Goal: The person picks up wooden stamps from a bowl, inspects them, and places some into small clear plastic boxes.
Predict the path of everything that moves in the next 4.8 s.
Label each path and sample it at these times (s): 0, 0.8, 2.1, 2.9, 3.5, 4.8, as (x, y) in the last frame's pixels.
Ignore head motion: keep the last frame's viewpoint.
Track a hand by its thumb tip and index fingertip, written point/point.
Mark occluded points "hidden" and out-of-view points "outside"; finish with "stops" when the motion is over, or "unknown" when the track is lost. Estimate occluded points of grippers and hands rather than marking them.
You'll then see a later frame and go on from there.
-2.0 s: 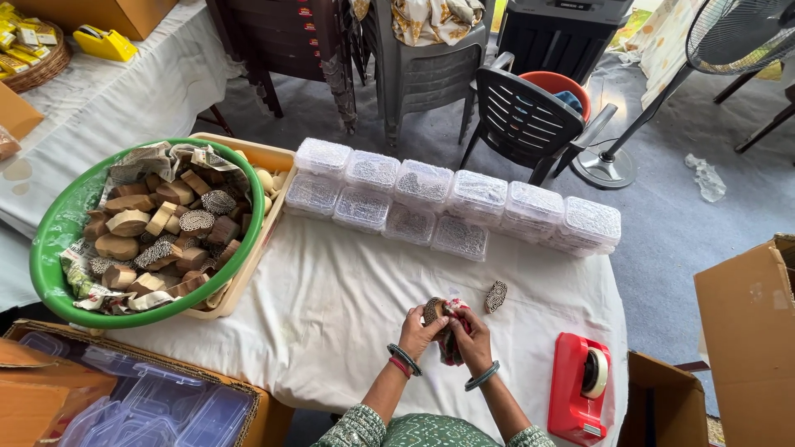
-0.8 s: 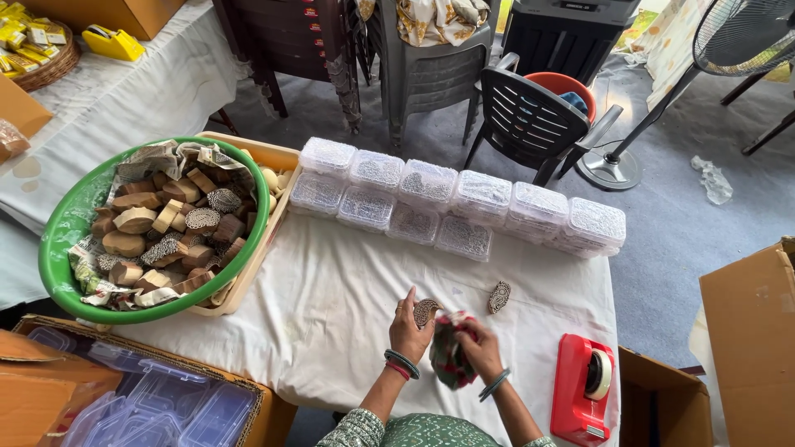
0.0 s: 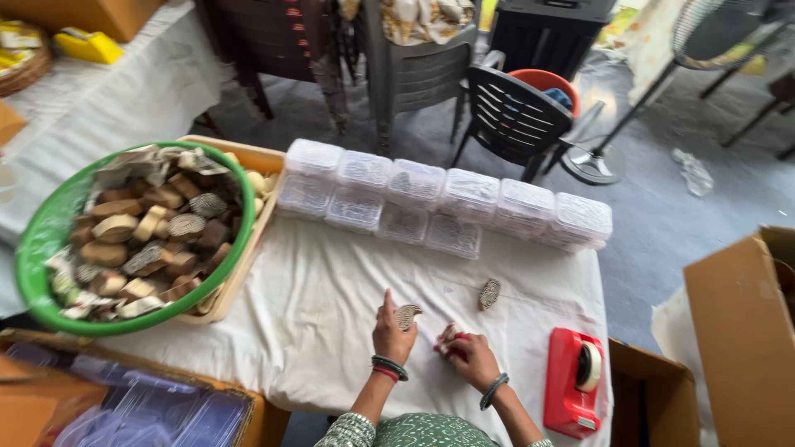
carved paisley wooden stamp: (407, 317) (461, 329) (476, 294) stops
red patterned cloth: (451, 344) (457, 380) (457, 380) (458, 354) (456, 351) (448, 350)
small clear plastic box with lid: hidden hidden (204, 434) (204, 434) (192, 418) hidden
left hand: (414, 323)/(387, 287) (457, 343)/(448, 320) (382, 369)/(379, 360) (140, 432)/(101, 434) (242, 411)/(215, 393) unknown
right hand: (452, 358)/(448, 346) (457, 341)/(466, 308) (466, 309)/(476, 277) (459, 344)/(471, 323) (462, 338)/(473, 322) (457, 338)/(467, 324)

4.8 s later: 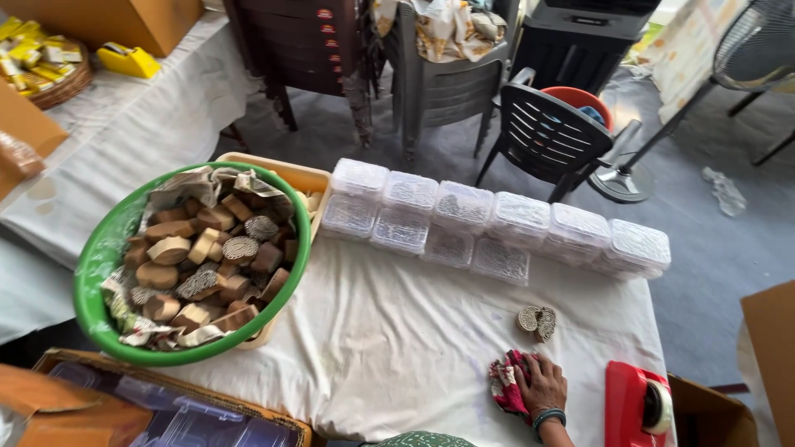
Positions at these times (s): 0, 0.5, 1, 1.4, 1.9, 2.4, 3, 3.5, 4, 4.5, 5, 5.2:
red patterned cloth: (508, 381) (509, 377) (521, 366) (451, 315) (449, 316) (441, 343) (462, 357) (471, 364) (501, 345) (457, 327) (501, 349) (487, 363)
small clear plastic box with lid: hidden (405, 345) (443, 340) (444, 336) (444, 334) (446, 328) (447, 332) (450, 333) (467, 329) (473, 328) stops
right hand: (517, 369)/(526, 354) (518, 364)/(528, 348) (519, 379)/(524, 359) (451, 328)/(453, 306) (449, 332)/(442, 317) (441, 363)/(438, 346) (468, 353)/(464, 329) (478, 352)/(481, 338) (506, 337)/(507, 323) (454, 343)/(452, 323) (515, 325)/(518, 318) (516, 328)/(506, 324)

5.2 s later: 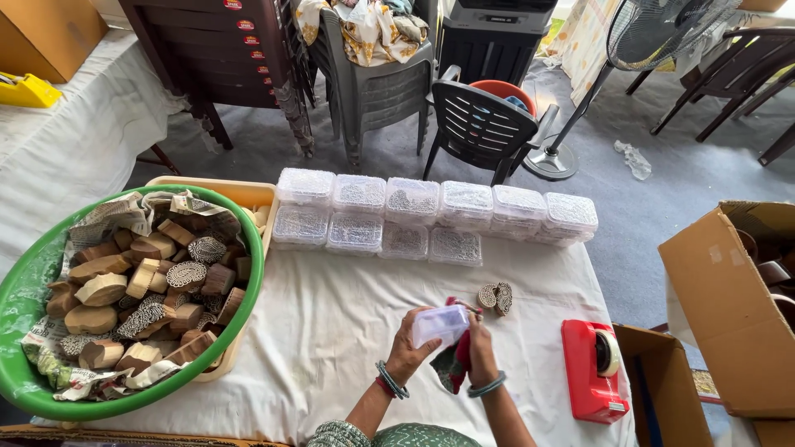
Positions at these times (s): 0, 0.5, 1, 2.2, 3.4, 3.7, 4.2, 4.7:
red patterned cloth: (455, 354) (445, 323) (464, 324) (454, 322) (450, 332) (459, 333) (433, 332) (436, 329)
small clear plastic box with lid: (440, 325) (419, 334) (428, 324) (427, 322) (414, 333) (430, 323) (420, 330) (419, 329)
left hand: (442, 341)/(432, 312) (407, 321)/(430, 322) (415, 335)/(406, 306) (420, 353)/(414, 313) (424, 341)/(392, 295) (426, 339)/(400, 296) (430, 338)/(421, 325) (433, 337)/(421, 319)
right hand: (476, 315)/(467, 313) (438, 330)/(442, 313) (477, 308)/(477, 296) (464, 307)/(466, 293) (458, 315)/(451, 300) (468, 325)/(462, 314) (437, 345)/(428, 315) (440, 337)/(436, 313)

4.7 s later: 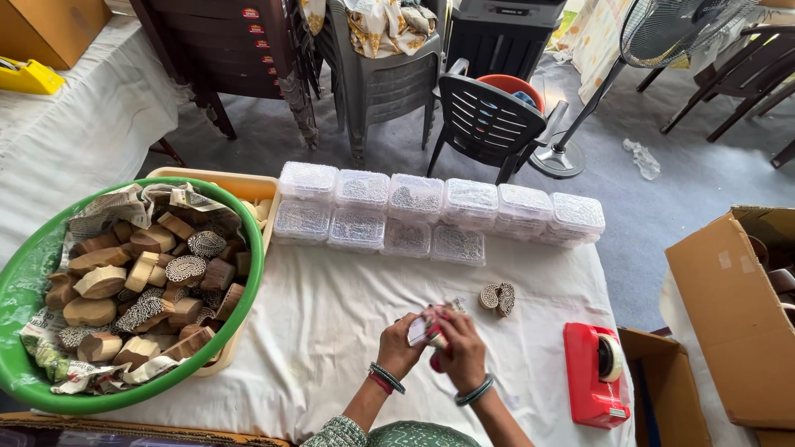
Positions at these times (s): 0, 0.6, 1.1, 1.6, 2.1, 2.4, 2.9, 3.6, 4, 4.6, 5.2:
red patterned cloth: (437, 332) (455, 320) (445, 333) (468, 337) (459, 330) (466, 325) (441, 336) (443, 306) (444, 296) (442, 321) (444, 337)
small clear plastic box with lid: (420, 330) (420, 334) (414, 332) (407, 317) (423, 310) (427, 328) (426, 309) (431, 310) (424, 322) (425, 311) (426, 311)
left hand: (434, 339)/(422, 320) (420, 332)/(415, 314) (408, 317)/(408, 316) (393, 308)/(394, 304) (409, 311)/(409, 304) (411, 311)/(414, 307) (393, 308)/(405, 305) (432, 333)/(419, 300) (425, 339)/(415, 305) (413, 324)/(408, 305) (409, 320)/(409, 306)
right hand: (441, 339)/(437, 315) (456, 318)/(453, 310) (446, 338)/(442, 315) (468, 332)/(468, 322) (457, 323)/(455, 318) (461, 316)/(460, 312) (430, 343)/(440, 327) (434, 317)/(447, 291) (441, 304)/(442, 286) (440, 332)/(448, 308) (434, 341)/(441, 323)

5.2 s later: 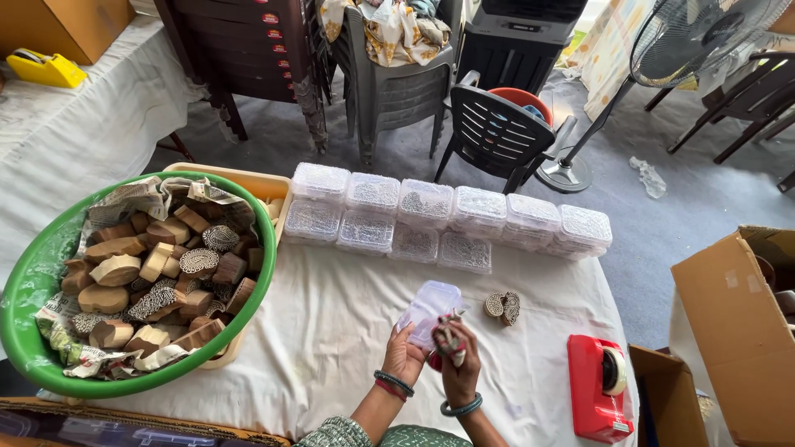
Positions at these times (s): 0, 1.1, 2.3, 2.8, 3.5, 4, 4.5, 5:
red patterned cloth: (447, 340) (479, 328) (476, 338) (446, 332) (444, 335) (433, 330) (443, 350) (461, 356)
small clear plastic box with lid: (430, 314) (437, 324) (441, 333) (430, 341) (427, 354) (421, 352) (415, 338) (422, 340)
left hand: (413, 322)/(413, 308) (420, 328)/(416, 304) (436, 344)/(424, 327) (436, 352)/(429, 323) (422, 325)/(422, 321) (417, 320)/(418, 319) (397, 312)/(400, 309) (413, 314)/(411, 305)
right hand: (437, 344)/(445, 326) (466, 321)/(465, 309) (473, 319)/(469, 312) (438, 334)/(444, 324) (443, 342)/(450, 325) (424, 340)/(424, 321) (434, 362)/(432, 336) (454, 332)/(452, 330)

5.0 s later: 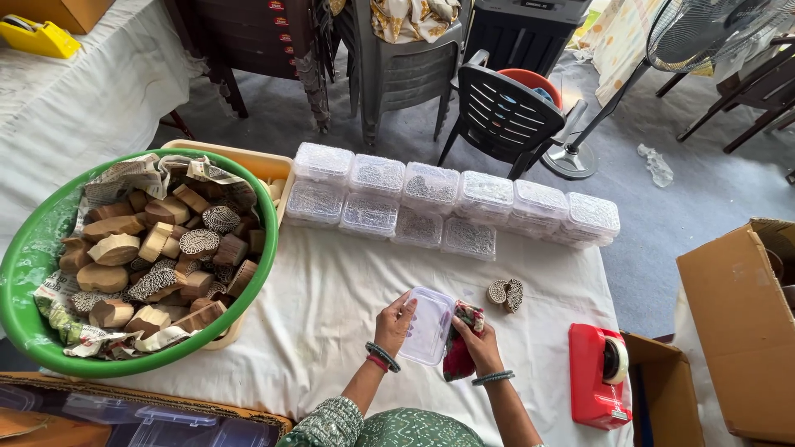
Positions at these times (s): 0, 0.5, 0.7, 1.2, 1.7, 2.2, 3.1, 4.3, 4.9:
red patterned cloth: (462, 341) (457, 344) (454, 347) (450, 346) (449, 346) (471, 330) (416, 310) (423, 310) (428, 307)
small clear plastic box with lid: (424, 325) (432, 320) (430, 322) (431, 317) (429, 312) (421, 308) (451, 316) (451, 303) (455, 305)
left hand: (414, 300)/(412, 290) (442, 361)/(427, 306) (437, 354)/(425, 307) (439, 343)/(421, 302) (425, 317)/(413, 293) (399, 297)/(398, 286) (405, 291)/(424, 287) (414, 276)/(433, 272) (414, 281)/(433, 281)
right hand: (456, 318)/(454, 316) (455, 321)/(455, 320) (452, 322)/(453, 321) (444, 321)/(444, 325) (447, 322)/(448, 324) (494, 309)/(493, 300) (419, 323)/(417, 298) (420, 322)/(418, 301) (434, 323)/(433, 299)

